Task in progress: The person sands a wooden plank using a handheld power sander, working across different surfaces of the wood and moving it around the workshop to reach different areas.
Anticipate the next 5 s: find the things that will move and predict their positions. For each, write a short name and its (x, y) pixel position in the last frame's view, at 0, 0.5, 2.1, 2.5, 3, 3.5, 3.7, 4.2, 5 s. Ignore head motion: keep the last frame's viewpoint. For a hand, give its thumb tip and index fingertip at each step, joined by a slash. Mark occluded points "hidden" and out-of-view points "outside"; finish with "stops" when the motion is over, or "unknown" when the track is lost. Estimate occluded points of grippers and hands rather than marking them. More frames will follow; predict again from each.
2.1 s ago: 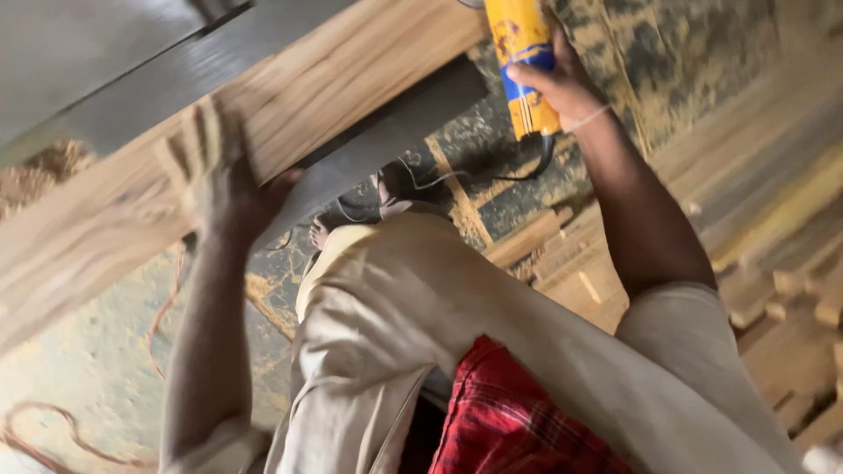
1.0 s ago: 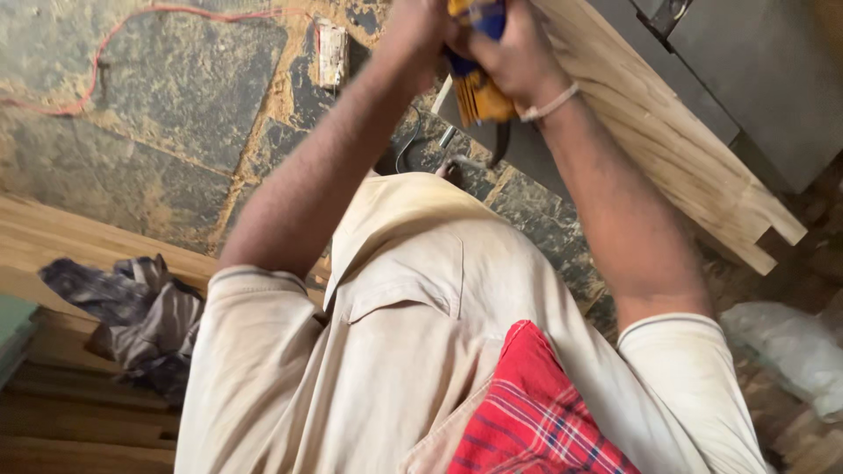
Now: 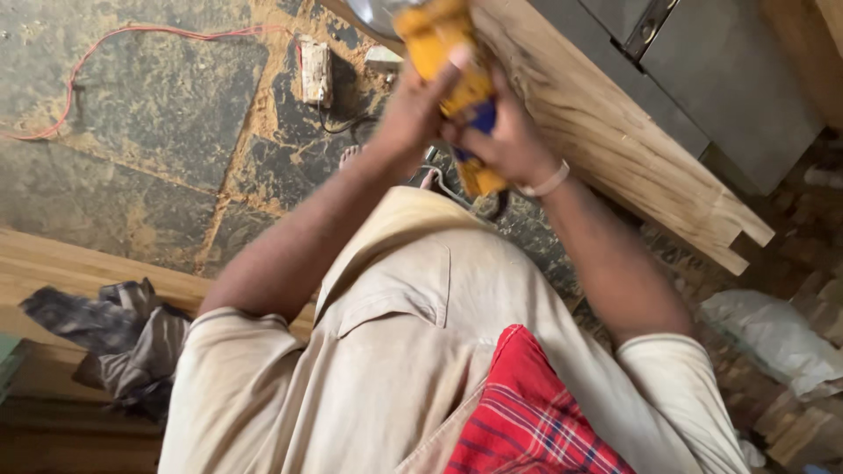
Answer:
yellow and blue power sander: (441, 55) (621, 175) (661, 242) (438, 2) (593, 47) (655, 205) (628, 260) (593, 306) (580, 309)
left hand: (463, 64)/(461, 49) (638, 193)/(623, 173) (614, 266)/(588, 224) (426, 53)/(438, 29) (537, 172)/(557, 104) (499, 256)/(562, 203) (463, 172)/(503, 94) (440, 134)/(498, 40) (445, 96)/outside
right hand: (449, 133)/(469, 49) (588, 230)/(636, 182) (633, 278)/(664, 247) (426, 114)/(447, 57) (511, 116)/(592, 73) (588, 244)/(629, 214) (572, 294)/(608, 261) (553, 327)/(578, 300) (542, 329)/(566, 303)

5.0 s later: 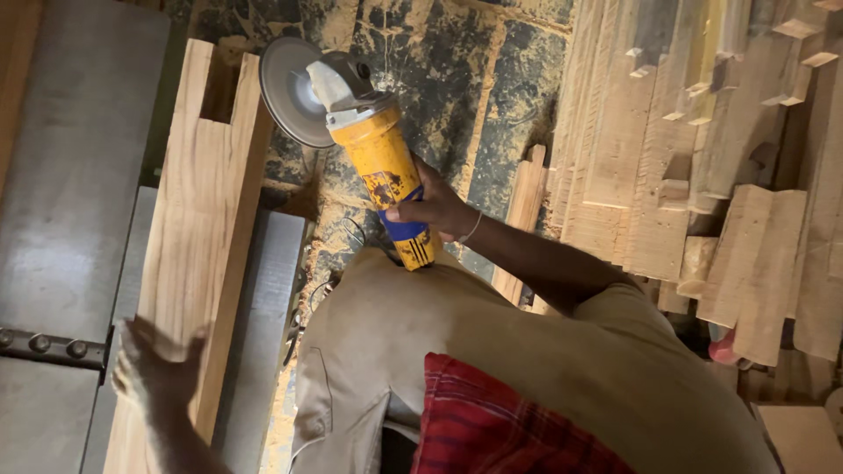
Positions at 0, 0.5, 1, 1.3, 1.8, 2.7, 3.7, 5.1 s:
yellow and blue power sander: (373, 147) (374, 153) (374, 160) (375, 157) (392, 149) (408, 138) (419, 124) (441, 132)
long wooden plank with notched ends: (178, 316) (178, 316) (178, 316) (187, 332) (176, 315) (144, 313) (188, 282) (175, 239)
left hand: (205, 329)/(118, 319) (190, 346)/(155, 353) (220, 340)/(140, 351) (236, 347)/(151, 337) (186, 347)/(129, 318) (176, 334)/(84, 324) (212, 324)/(107, 296) (278, 421)/(277, 402)
right hand: (392, 215)/(380, 151) (395, 220)/(383, 157) (392, 222)/(381, 160) (395, 220)/(385, 158) (408, 216)/(400, 156) (416, 207)/(409, 155) (419, 193)/(412, 147) (452, 197)/(444, 146)

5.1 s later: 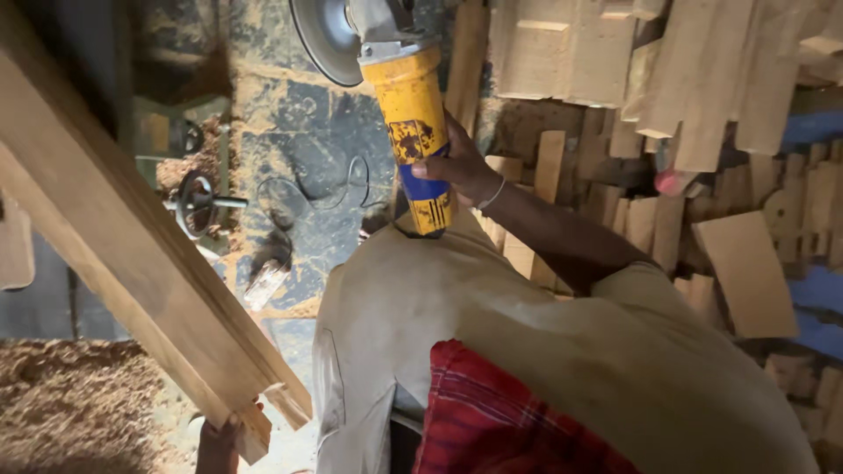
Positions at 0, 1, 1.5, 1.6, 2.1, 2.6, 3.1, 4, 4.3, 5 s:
yellow and blue power sander: (406, 95) (433, 90) (507, 69) (538, 56) (568, 21) outside outside (106, 287) (135, 270) (148, 272)
long wooden plank with notched ends: (92, 211) (124, 161) (103, 136) (136, 92) (100, 143) outside (62, 224) stops
left hand: (234, 404)/(232, 384) (308, 253)/(262, 243) (302, 111)/(284, 119) (301, 68)/(295, 80) outside (35, 217)/outside (108, 87)/(109, 80) (88, 289)/(95, 269) (120, 273)/(127, 252) (141, 278)/(143, 251)
right hand: (418, 170)/(409, 111) (431, 164)/(427, 124) (477, 141)/(472, 117) (502, 126)/(491, 97) (527, 74)/(513, 52) (487, 12)/outside outside (175, 286)/(59, 277) (205, 273)/(113, 249) (191, 283)/(138, 253)

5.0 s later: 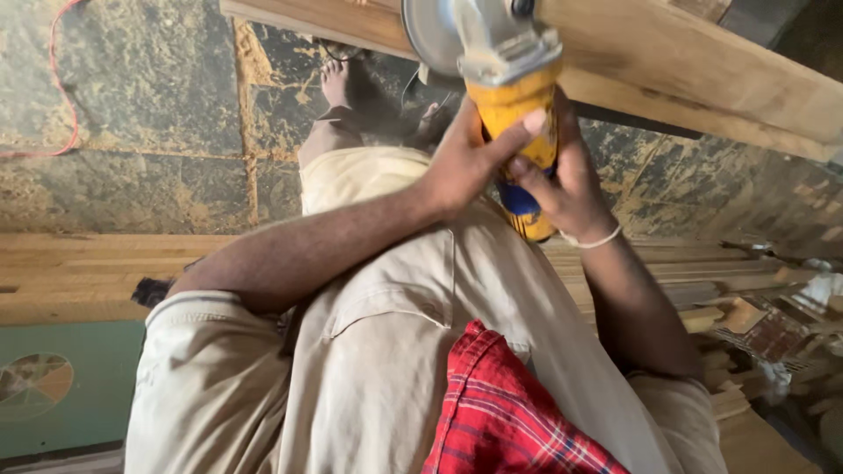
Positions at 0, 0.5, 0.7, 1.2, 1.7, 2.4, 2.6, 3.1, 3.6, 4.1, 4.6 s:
yellow and blue power sander: (510, 95) (564, 89) (609, 99) (735, 122) (763, 142) (506, 60) (475, 59) (477, 60) (635, 111) (749, 143) (787, 183)
left hand: (531, 117)/(525, 78) (582, 116)/(581, 83) (629, 129)/(622, 101) (753, 148)/(723, 116) (794, 153)/(748, 136) (523, 67)/(519, 37) (492, 82)/(499, 54) (496, 90)/(490, 60) (654, 143)/(651, 130) (773, 167)/(748, 151) (830, 174)/(787, 178)
right hand: (504, 160)/(531, 80) (555, 154)/(598, 79) (599, 160)/(640, 96) (724, 167)/(762, 118) (779, 166)/(781, 127) (518, 115)/(538, 36) (490, 126)/(507, 45) (497, 135)/(522, 51) (631, 169)/(653, 105) (748, 182)/(760, 138) (813, 189)/(810, 157)

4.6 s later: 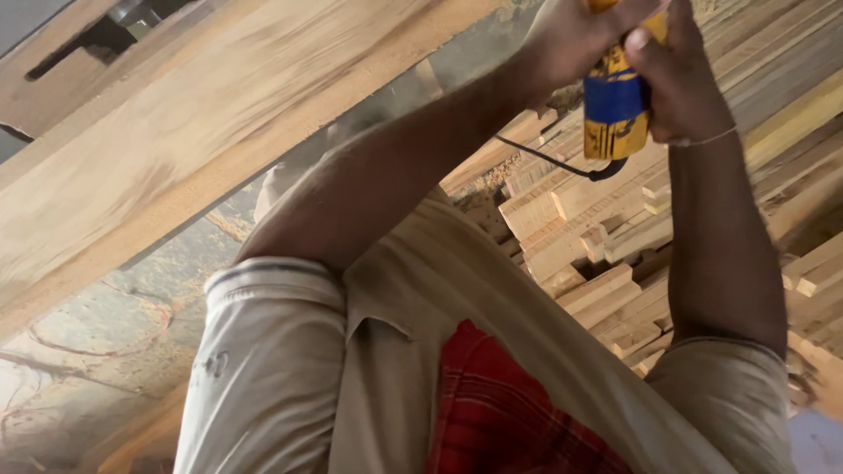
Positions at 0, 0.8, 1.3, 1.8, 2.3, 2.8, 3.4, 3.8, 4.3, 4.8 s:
yellow and blue power sander: (622, 39) (305, 170) (67, 257) (214, 205) (396, 132) (583, 73) (580, 82) (570, 84) (584, 99) (579, 87)
left hand: outside/(646, 11) (327, 194)/(331, 149) (66, 278)/(81, 226) (238, 229)/(253, 192) (422, 163)/(436, 139) (612, 98)/(584, 65) (605, 97)/(587, 96) (584, 101)/(565, 99) (599, 128)/(572, 119) (609, 110)/(589, 100)
right hand: (630, 50)/outside (337, 234)/(317, 148) (131, 290)/(74, 226) (262, 254)/(229, 175) (419, 197)/(415, 115) (586, 128)/(595, 63) (582, 147)/(605, 71) (579, 149)/(598, 82) (592, 162)/(623, 88) (581, 153)/(612, 78)

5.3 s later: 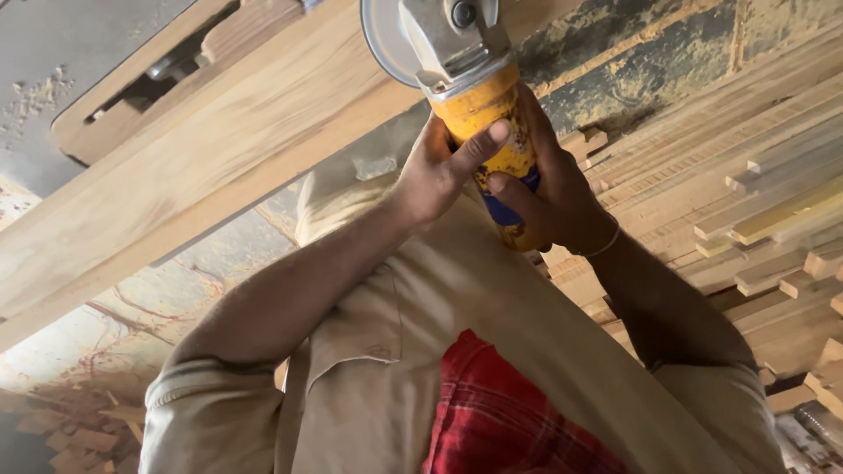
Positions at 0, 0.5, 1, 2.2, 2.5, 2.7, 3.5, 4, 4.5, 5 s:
yellow and blue power sander: (477, 105) (368, 143) (170, 242) (402, 171) (502, 116) (561, 80) (360, 192) (159, 224) (245, 223) (366, 180)
left hand: (498, 130)/(498, 99) (388, 168)/(405, 133) (176, 264)/(206, 216) (424, 205)/(446, 166) (523, 155)/(541, 111) (592, 99)/(604, 70) (336, 289)/(307, 232) (147, 240)/(170, 197) (252, 244)/(249, 195) (378, 206)/(375, 150)
right hand: (494, 180)/(518, 82) (398, 215)/(399, 121) (233, 291)/(181, 219) (416, 241)/(419, 146) (503, 197)/(528, 90) (562, 157)/(594, 49) (380, 247)/(376, 156) (196, 277)/(169, 191) (277, 280)/(256, 190) (387, 244)/(384, 155)

